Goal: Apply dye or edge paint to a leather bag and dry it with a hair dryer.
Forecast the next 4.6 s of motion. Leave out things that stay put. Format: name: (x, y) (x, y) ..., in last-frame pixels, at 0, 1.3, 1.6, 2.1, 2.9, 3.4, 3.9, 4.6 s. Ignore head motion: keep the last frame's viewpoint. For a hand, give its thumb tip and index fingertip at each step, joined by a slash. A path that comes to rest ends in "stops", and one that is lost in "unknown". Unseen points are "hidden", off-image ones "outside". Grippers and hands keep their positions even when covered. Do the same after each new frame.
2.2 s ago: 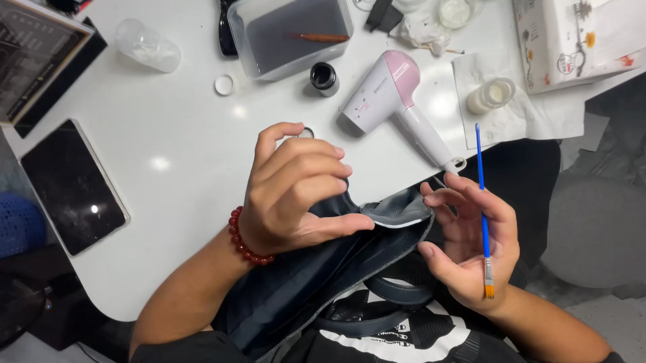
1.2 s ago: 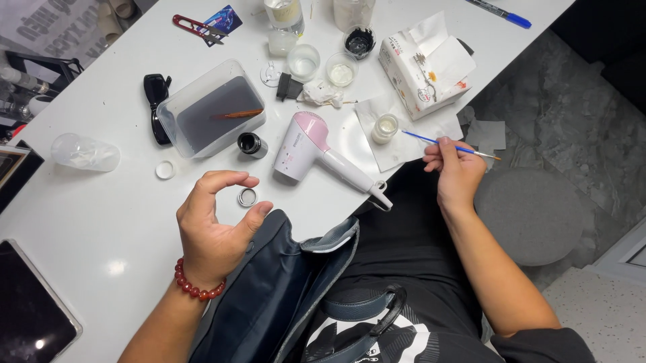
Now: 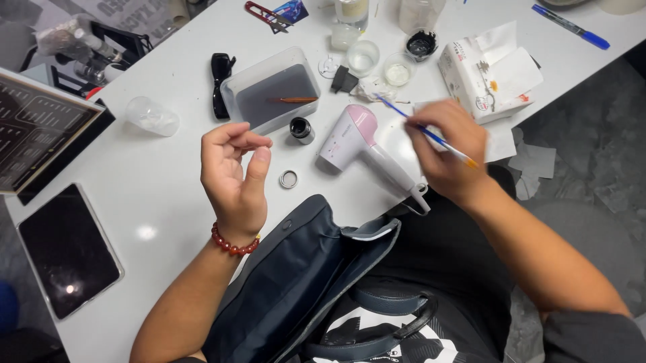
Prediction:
blue paintbrush: (427, 132) (298, 92) stops
pink and white hair dryer: (355, 139) (355, 139) (355, 139) (355, 139) (345, 126) (478, 126) (435, 184) (401, 205)
white tissue sheet: (513, 69) (492, 41) (501, 41) (377, 57) (222, 134) (255, 123) (296, 146) (274, 138)
left hand: (263, 149)/(245, 127) (283, 155)/(270, 127) (295, 151)/(284, 121) (302, 149)/(302, 109) (190, 120)/(223, 126) (229, 113)/(250, 124) (289, 137)/(292, 139) (258, 117)/(279, 128)
right hand: (411, 125)/(413, 120) (475, 37)/(502, 9) (502, 37)/(516, 39) (409, 68)/(406, 70) (377, 161)/(382, 134) (464, 138)/(478, 87) (446, 189)/(467, 155) (424, 201)/(436, 178)

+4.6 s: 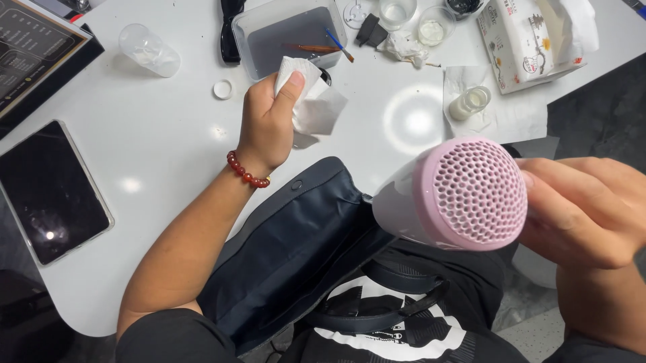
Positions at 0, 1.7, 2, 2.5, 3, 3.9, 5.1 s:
pink and white hair dryer: (454, 197) (590, 171) (597, 184) (563, 186) (551, 188) (544, 187) (511, 181)
white tissue sheet: (313, 101) (366, 132) (382, 141) (361, 92) (358, 85) (368, 99) (368, 99)
clear plastic water tub: (290, 38) (290, 38) (290, 38) (290, 38) (290, 38) (285, 28) (311, 41)
left hand: (295, 73)/(313, 88) (360, 108)/(351, 107) (370, 109)/(362, 103) (342, 104)/(325, 91) (350, 131)/(352, 101) (316, 67)/(318, 67) (336, 62)/(335, 63)
right hand: (481, 196)/(511, 174) (615, 195)/outside (553, 201)/(592, 192) (534, 195)/(590, 181) (528, 193)/(573, 190) (518, 196)/(564, 190) (500, 188)/(554, 165)

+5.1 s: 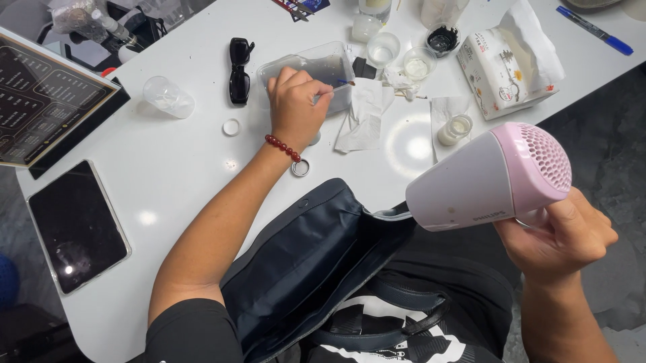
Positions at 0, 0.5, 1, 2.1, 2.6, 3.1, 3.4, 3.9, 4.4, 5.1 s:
blue paintbrush: (341, 83) (356, 100) (356, 100) (344, 95) (328, 106) (302, 96) stops
pink and white hair dryer: (493, 182) (489, 120) (485, 135) (393, 85) (390, 83) (465, 98) (467, 123) (489, 126) (509, 131) (500, 135)
white tissue sheet: (363, 116) (363, 116) (389, 105) (354, 112) stops
white bottle cap: (300, 167) (300, 167) (300, 167) (300, 167) (300, 167) (300, 167) (270, 167) (261, 134) (303, 136) (305, 139)
clear plastic water tub: (308, 79) (314, 86) (301, 93) stops
left hand: (331, 95)/(330, 95) (342, 113)/(344, 98) (375, 171)/(384, 135) (327, 111)/(324, 114) (324, 112)/(321, 112) (277, 130)/(273, 124) (276, 176)/(263, 167) (270, 144)/(259, 111) (311, 146)/(299, 137) (311, 146)/(303, 138)
right hand: (484, 189)/(527, 163) (493, 153)/(525, 134) (514, 171)/(521, 140) (373, 126)/(374, 111) (372, 127)/(376, 107) (441, 152)/(473, 121) (455, 166)/(491, 137) (467, 170)/(501, 143) (477, 173)/(512, 148) (469, 169)/(503, 146)

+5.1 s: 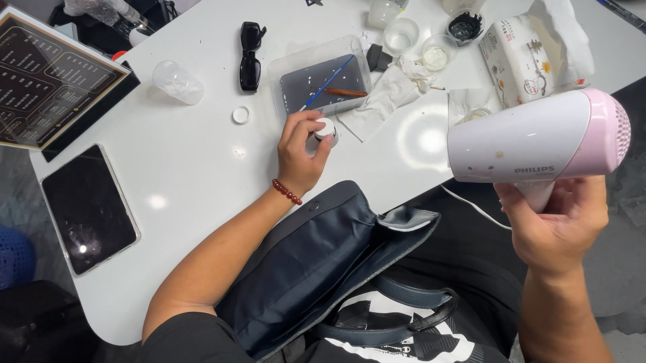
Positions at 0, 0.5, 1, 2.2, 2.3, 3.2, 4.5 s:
pink and white hair dryer: (540, 141) (516, 143) (489, 135) (482, 133) (488, 126) (543, 174) (451, 223)
small black dye bottle: (328, 135) (331, 138) (334, 139) (323, 148) (328, 151) (293, 131) (299, 135)
white bottle cap: (324, 128) (328, 130) (332, 133) (323, 126) (328, 129) (292, 108) (302, 109)
left hand: (330, 135)/(322, 127) (337, 141)/(329, 133) (340, 143)/(336, 131) (309, 119)/(321, 120) (318, 120)/(327, 122) (275, 96)/(285, 99) (297, 99)/(300, 106)
right hand: (500, 175)/(542, 153) (487, 176)/(526, 147) (471, 171)/(506, 144) (474, 161)/(516, 131) (472, 159)/(514, 132) (561, 206)/(571, 178) (507, 211)/(522, 181)

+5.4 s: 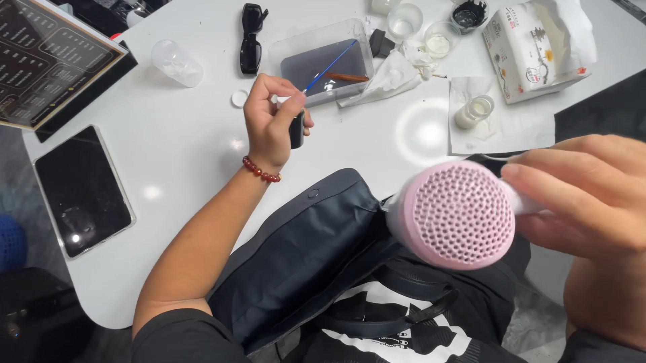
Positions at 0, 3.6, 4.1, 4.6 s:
pink and white hair dryer: (454, 214) (521, 203) (524, 247) (569, 241)
navy leather bag: (308, 257) (291, 239) (289, 236) (308, 236)
small black dye bottle: (294, 126) (258, 115) stops
white bottle cap: (283, 99) (251, 111) stops
left hand: (297, 95)/(288, 94) (202, 261)/(230, 184) (205, 216)/(211, 175) (298, 203)/(289, 149)
right hand: (500, 191)/(525, 156) (555, 186)/(594, 155) (531, 193)/(552, 171) (582, 240)/(598, 226)

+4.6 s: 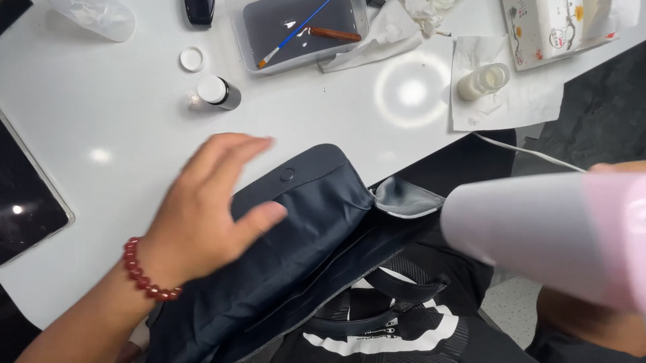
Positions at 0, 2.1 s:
navy leather bag: (293, 252) (317, 281)
left hand: (280, 212)/(265, 147) (376, 214)/(372, 206)

